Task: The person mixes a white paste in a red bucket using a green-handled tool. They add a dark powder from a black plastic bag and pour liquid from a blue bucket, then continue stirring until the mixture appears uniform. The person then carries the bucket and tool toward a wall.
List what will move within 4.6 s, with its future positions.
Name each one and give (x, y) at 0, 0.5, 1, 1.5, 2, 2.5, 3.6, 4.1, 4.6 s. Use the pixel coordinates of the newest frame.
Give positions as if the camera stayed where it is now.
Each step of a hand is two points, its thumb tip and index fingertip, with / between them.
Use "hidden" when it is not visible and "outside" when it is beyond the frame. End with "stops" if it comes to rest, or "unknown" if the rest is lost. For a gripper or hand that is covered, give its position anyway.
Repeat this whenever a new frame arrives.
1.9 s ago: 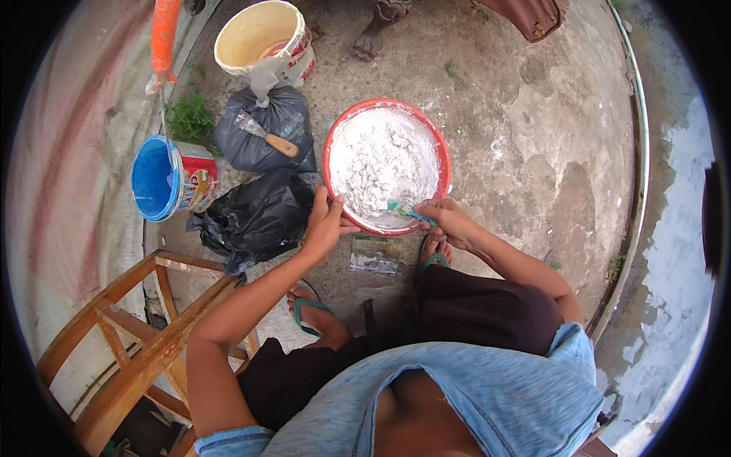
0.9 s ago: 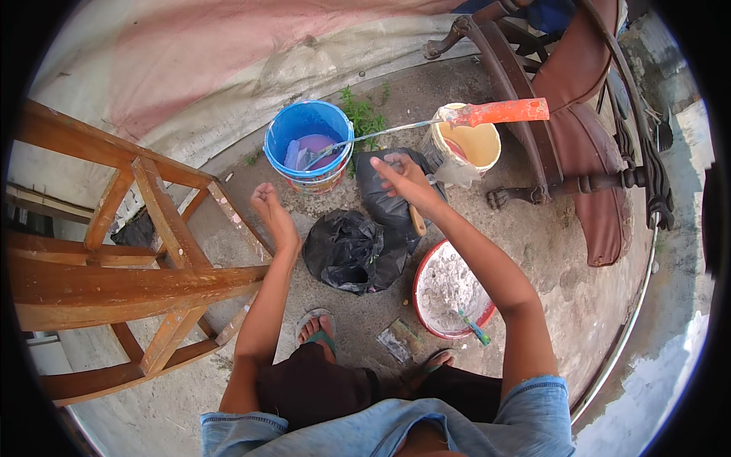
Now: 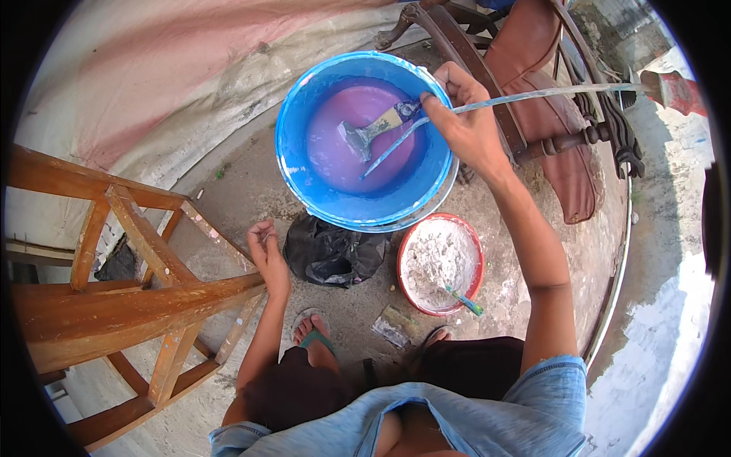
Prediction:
blue bucket with red label: (365, 142) (519, 232) (513, 229) (513, 227) (512, 224) (511, 225) (419, 175) (490, 216) (499, 230)
orange-handled paint roller: (605, 88) (641, 313) (594, 341) (585, 345) (581, 348) (586, 344) (627, 210) (618, 315) (591, 340)
left hand: (268, 235)/(265, 223) (274, 238)/(275, 229) (276, 242)/(277, 233) stops
right hand: (421, 100)/(431, 100) (553, 230)/(560, 230) (540, 241)/(547, 237) (535, 240)/(543, 236) (534, 240)/(542, 235) (535, 239)/(543, 235) (477, 139)/(484, 139) (530, 220)/(538, 216) (529, 242)/(536, 239)

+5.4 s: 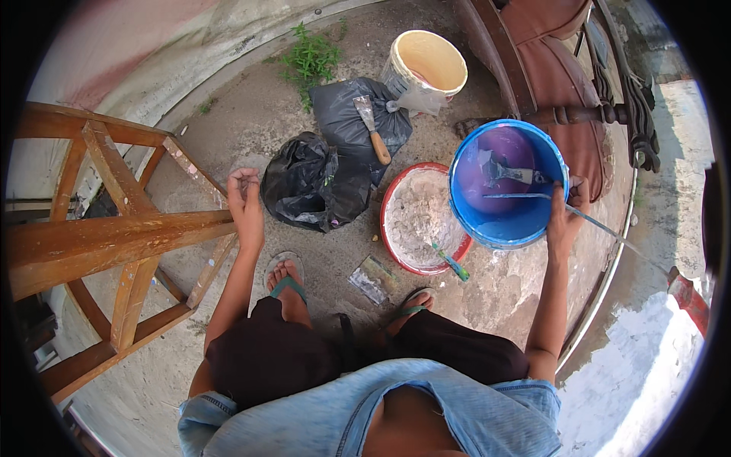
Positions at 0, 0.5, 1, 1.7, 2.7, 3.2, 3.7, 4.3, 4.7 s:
red bucket of white paste: (424, 219) (424, 219) (424, 219) (424, 219) (415, 217) (421, 223) (431, 223) (444, 212) (448, 216)
green-handled putty knife: (450, 262) (450, 262) (447, 260) (443, 258) (430, 243) (421, 230) (472, 242) (468, 237) (474, 232)
blue bucket with red label: (508, 183) (308, 37) (252, 91) (261, 96) stops
orange-handled paint roller: (649, 260) (570, 30) (388, 17) (396, 0) stops
left hand: (252, 182)/(251, 170) (286, 200)/(283, 183) (331, 212)/(320, 192) (299, 184)/(294, 161) (367, 162)/(363, 168) (365, 185)/(383, 187) (386, 179)/(394, 186) (410, 168)/(407, 179) (414, 176)/(411, 186)
right hand: (557, 181)/(560, 187) (383, 20)/(388, 23) (284, 70)/(293, 71) (446, 273)/(458, 259) (437, 255)/(434, 248) (422, 236)/(424, 234) (476, 250)/(477, 240) (471, 253)/(471, 239) (485, 250)/(479, 235)

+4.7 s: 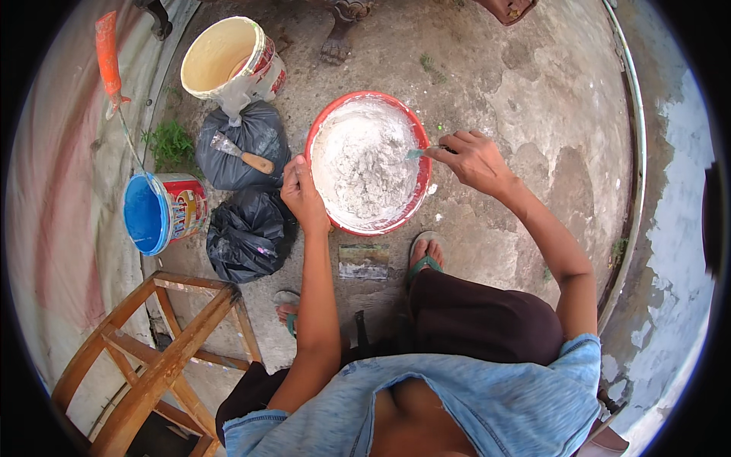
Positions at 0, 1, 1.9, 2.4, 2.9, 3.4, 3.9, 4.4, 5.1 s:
green-handled putty knife: (417, 153) (430, 147) (392, 205) (385, 164) (412, 187) (376, 143) (389, 178) (399, 184) (436, 175)
left hand: (302, 159)/(315, 164) (311, 166)/(321, 166) (307, 174)/(320, 174) (302, 173)/(316, 172) (295, 175)/(311, 176) (297, 169)/(314, 173) (296, 167)/(311, 172) (302, 158)/(314, 164) (304, 165)/(317, 170)
right hand: (451, 158)/(429, 149) (455, 157)/(443, 144) (405, 211)/(401, 207) (392, 174)/(392, 162) (428, 192)/(423, 181) (385, 151)/(378, 141) (408, 175)/(400, 171) (419, 196)/(411, 187) (452, 181)/(446, 174)

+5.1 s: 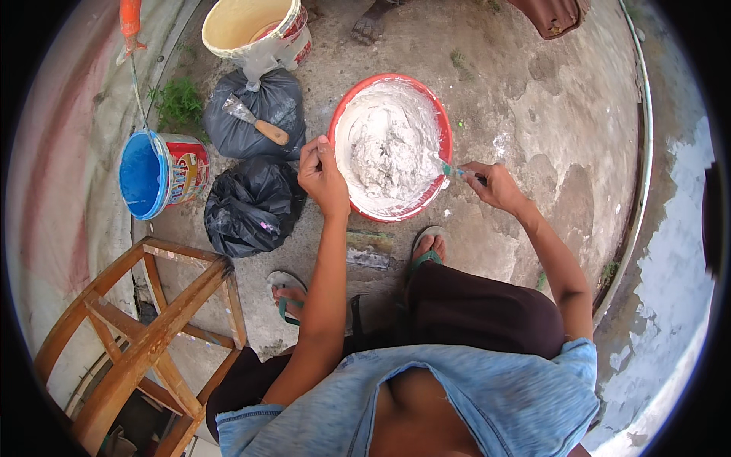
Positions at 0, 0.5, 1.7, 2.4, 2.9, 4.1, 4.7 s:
red bucket of white paste: (389, 147) (391, 150) (384, 149) (390, 144) (399, 125) (407, 127) (412, 135)
green-handled putty knife: (450, 170) (410, 199) (396, 152) (421, 122) (416, 83) (449, 96) (458, 123)
left hand: (321, 140)/(333, 148) (323, 150)/(335, 153) (312, 150)/(328, 151) (325, 128)/(332, 136) (374, 59)/(364, 75) (393, 59)/(374, 81) (395, 72)/(384, 86)
right hand: (465, 178)/(460, 171) (422, 203)/(416, 203) (403, 160)/(400, 148) (443, 134)/(433, 120) (444, 81)/(433, 75) (476, 104)/(467, 95) (482, 145)/(469, 129)

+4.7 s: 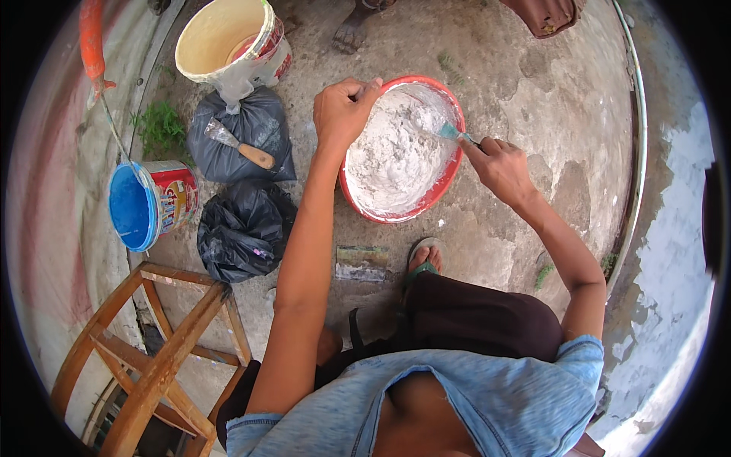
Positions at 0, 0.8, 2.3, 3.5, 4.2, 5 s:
red bucket of white paste: (402, 150) (410, 153) (405, 161) (392, 172) (390, 178) (386, 185)
green-handled putty knife: (450, 133) (468, 121) (467, 180) (440, 176) (443, 163) (385, 170)
left hand: (381, 84)/(370, 98) (400, 96)/(376, 115) (380, 108)/(361, 132) (331, 153)/(337, 164) (315, 195)/(329, 188) (313, 202)/(324, 196)
right hand: (475, 154)/(462, 138) (491, 132)/(487, 121) (481, 185)/(478, 177) (446, 191)/(447, 179) (446, 177)/(447, 168) (401, 182)/(401, 175)

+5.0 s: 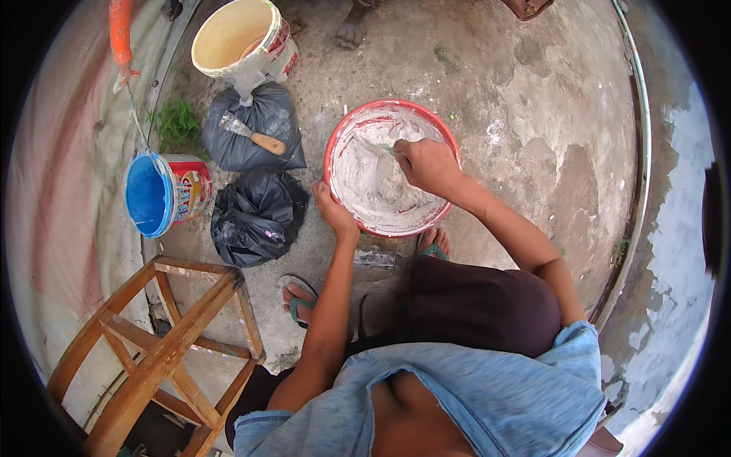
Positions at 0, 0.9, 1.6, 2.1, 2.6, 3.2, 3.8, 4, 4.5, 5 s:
red bucket of white paste: (392, 168) (394, 159) (396, 153) (398, 149) (401, 149) (404, 148) (409, 149) (405, 149) (415, 150) (399, 156)
green-handled putty knife: (388, 150) (377, 159) (395, 153) (383, 141) (379, 129) (404, 133) (436, 119) (467, 149) (439, 205) (442, 165)
left hand: (321, 186)/(332, 181) (321, 162)/(332, 156) (327, 140)/(339, 137) (329, 130)/(341, 131) (337, 123)/(346, 127) (338, 122)/(350, 125) (348, 120)/(358, 125) (342, 118)/(353, 123) (356, 123)/(365, 130) (328, 148)/(341, 154)
right hand: (405, 160)/(404, 154) (400, 171)/(395, 169) (405, 149)/(408, 142) (405, 145)/(407, 146) (407, 131)/(409, 129) (421, 136)/(422, 134) (461, 126)/(452, 116) (481, 154)/(477, 144) (449, 209)/(444, 216) (452, 174)/(450, 167)

